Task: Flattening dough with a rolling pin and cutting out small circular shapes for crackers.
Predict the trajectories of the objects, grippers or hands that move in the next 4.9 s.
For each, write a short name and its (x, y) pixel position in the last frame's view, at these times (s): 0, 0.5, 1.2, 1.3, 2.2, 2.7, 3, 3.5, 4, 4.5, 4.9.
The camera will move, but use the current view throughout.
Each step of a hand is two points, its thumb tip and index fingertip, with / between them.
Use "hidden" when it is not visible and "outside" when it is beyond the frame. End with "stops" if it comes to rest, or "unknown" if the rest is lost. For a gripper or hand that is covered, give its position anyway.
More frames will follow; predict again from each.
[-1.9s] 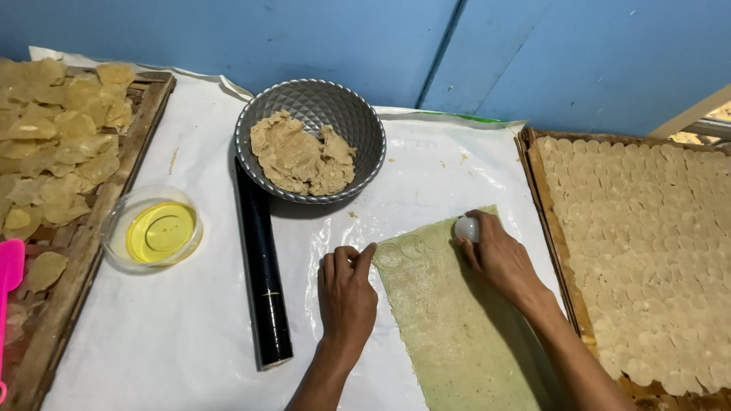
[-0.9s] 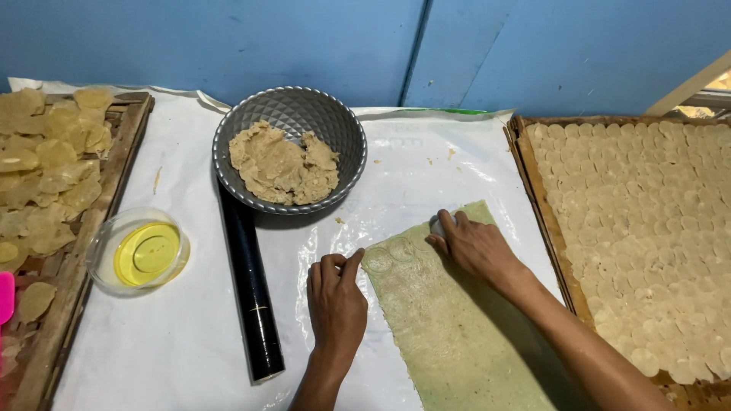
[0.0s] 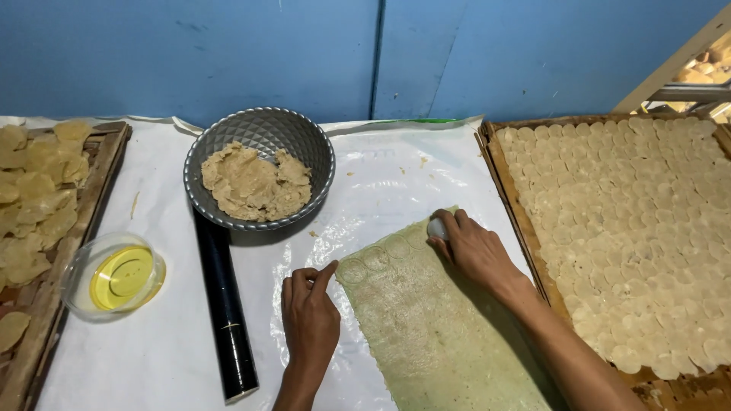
small white round cutter: (437, 229) (432, 224) (486, 217) (487, 225) (453, 217) (394, 276) (359, 294) (354, 296) (391, 291) (380, 281) (382, 283)
right hand: (430, 237)/(437, 221) (423, 230)/(440, 221) (473, 220)/(484, 206) (476, 230)/(486, 213) (444, 222)/(461, 215) (385, 288)/(388, 258) (359, 308)/(361, 280) (352, 304)/(362, 281) (380, 304)/(397, 274) (372, 292)/(388, 272) (373, 295)/(383, 271)

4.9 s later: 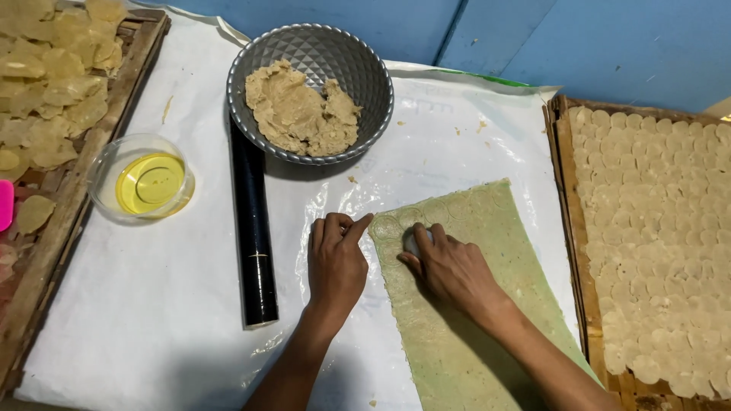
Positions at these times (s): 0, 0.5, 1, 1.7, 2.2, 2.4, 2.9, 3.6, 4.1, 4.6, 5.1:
small white round cutter: (415, 242) (455, 238) (436, 233) (444, 232) (469, 232) (464, 229) (463, 227) (498, 230) (487, 227) (522, 213) (518, 222)
right hand: (404, 253)/(417, 231) (449, 248)/(456, 226) (429, 239)/(441, 223) (438, 239)/(445, 223) (467, 245)/(472, 221) (464, 238)/(468, 222) (458, 233)/(467, 221) (488, 236)/(498, 218) (478, 229)/(493, 224) (511, 216)/(514, 210) (511, 227)/(521, 215)

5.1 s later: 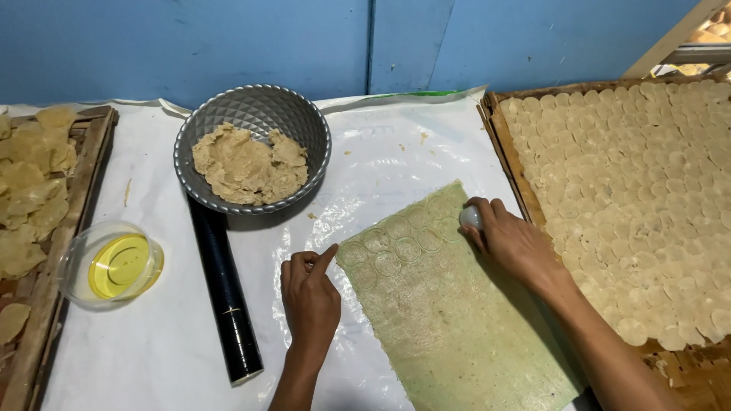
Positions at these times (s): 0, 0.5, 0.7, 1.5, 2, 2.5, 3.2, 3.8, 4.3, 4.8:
small white round cutter: (471, 218) (470, 215) (466, 226) (367, 293) (377, 291) (387, 319) (384, 323) (386, 319) (398, 284) (399, 280)
right hand: (464, 225)/(473, 211) (460, 218)/(475, 218) (456, 239)/(464, 222) (357, 305)/(376, 278) (363, 299)/(379, 269) (378, 335)/(389, 300) (373, 335)/(389, 300) (372, 333)/(387, 299) (389, 296)/(402, 267) (389, 294)/(398, 269)

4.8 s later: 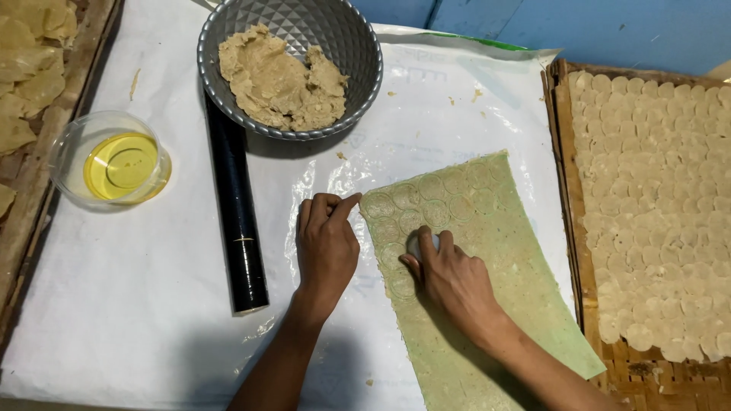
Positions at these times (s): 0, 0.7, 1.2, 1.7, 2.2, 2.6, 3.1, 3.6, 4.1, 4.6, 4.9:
small white round cutter: (421, 245) (429, 278) (431, 274) (447, 241) (443, 240) (445, 237) (479, 233) (471, 233) (501, 227) (495, 231) (493, 228)
right hand: (409, 257)/(422, 233) (418, 284)/(435, 261) (415, 284)/(433, 262) (437, 251)/(451, 224) (434, 248)/(444, 226) (432, 246)/(446, 225) (473, 243)/(483, 220) (463, 240)/(474, 224) (495, 237)/(499, 218) (493, 241)/(497, 221) (488, 233)/(499, 222)

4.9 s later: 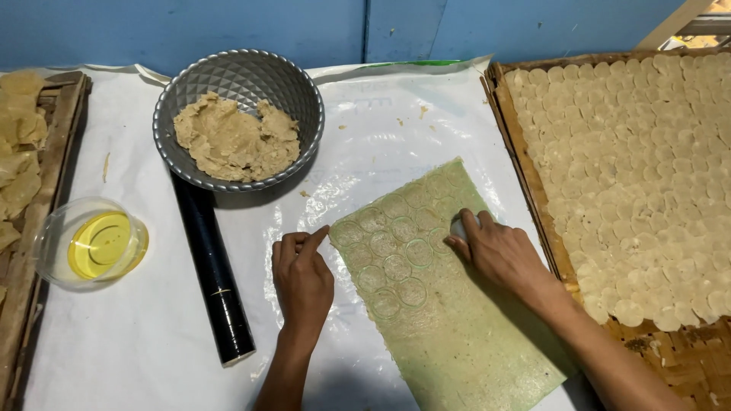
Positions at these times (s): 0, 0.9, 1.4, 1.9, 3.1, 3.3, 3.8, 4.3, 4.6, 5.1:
small white round cutter: (459, 228) (486, 218) (485, 212) (496, 174) (461, 209) (439, 219) (427, 212) (431, 215) (477, 202) (457, 209)
green plastic sheet with flattened dough: (442, 282) (442, 282) (442, 282) (446, 278) (448, 237) stops
left hand: (311, 253)/(328, 232) (311, 258)/(327, 231) (311, 258)/(328, 231) (316, 252)/(327, 227) (340, 174)/(348, 156) stops
right hand: (454, 234)/(465, 221) (477, 226)/(487, 210) (474, 218)/(495, 215) (492, 166)/(499, 172) (453, 209)/(465, 197) (431, 228)/(442, 210) (417, 223)/(435, 206) (429, 221)/(439, 207) (476, 215)/(484, 195) (450, 214)/(460, 201)

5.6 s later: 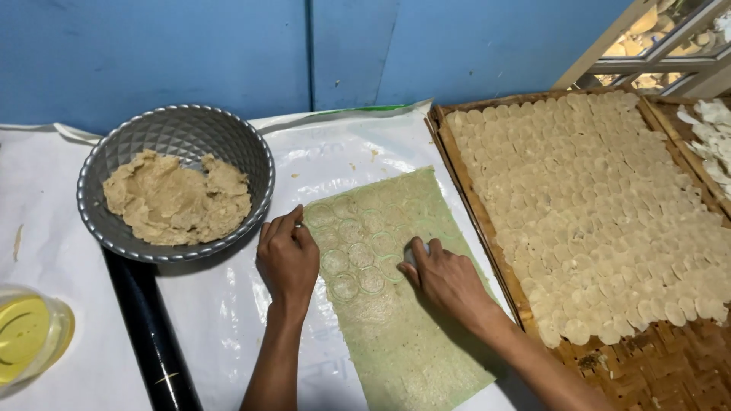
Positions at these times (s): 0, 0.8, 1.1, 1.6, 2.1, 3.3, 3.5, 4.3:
small white round cutter: (413, 253) (453, 261) (459, 258) (441, 249) (445, 246) (466, 246) (434, 286) (352, 311)
right hand: (406, 263)/(417, 251) (446, 269)/(452, 256) (453, 270)/(458, 249) (433, 259)/(445, 252) (438, 253)/(446, 243) (458, 254)/(470, 245) (431, 288)/(444, 273) (339, 325)/(355, 296)

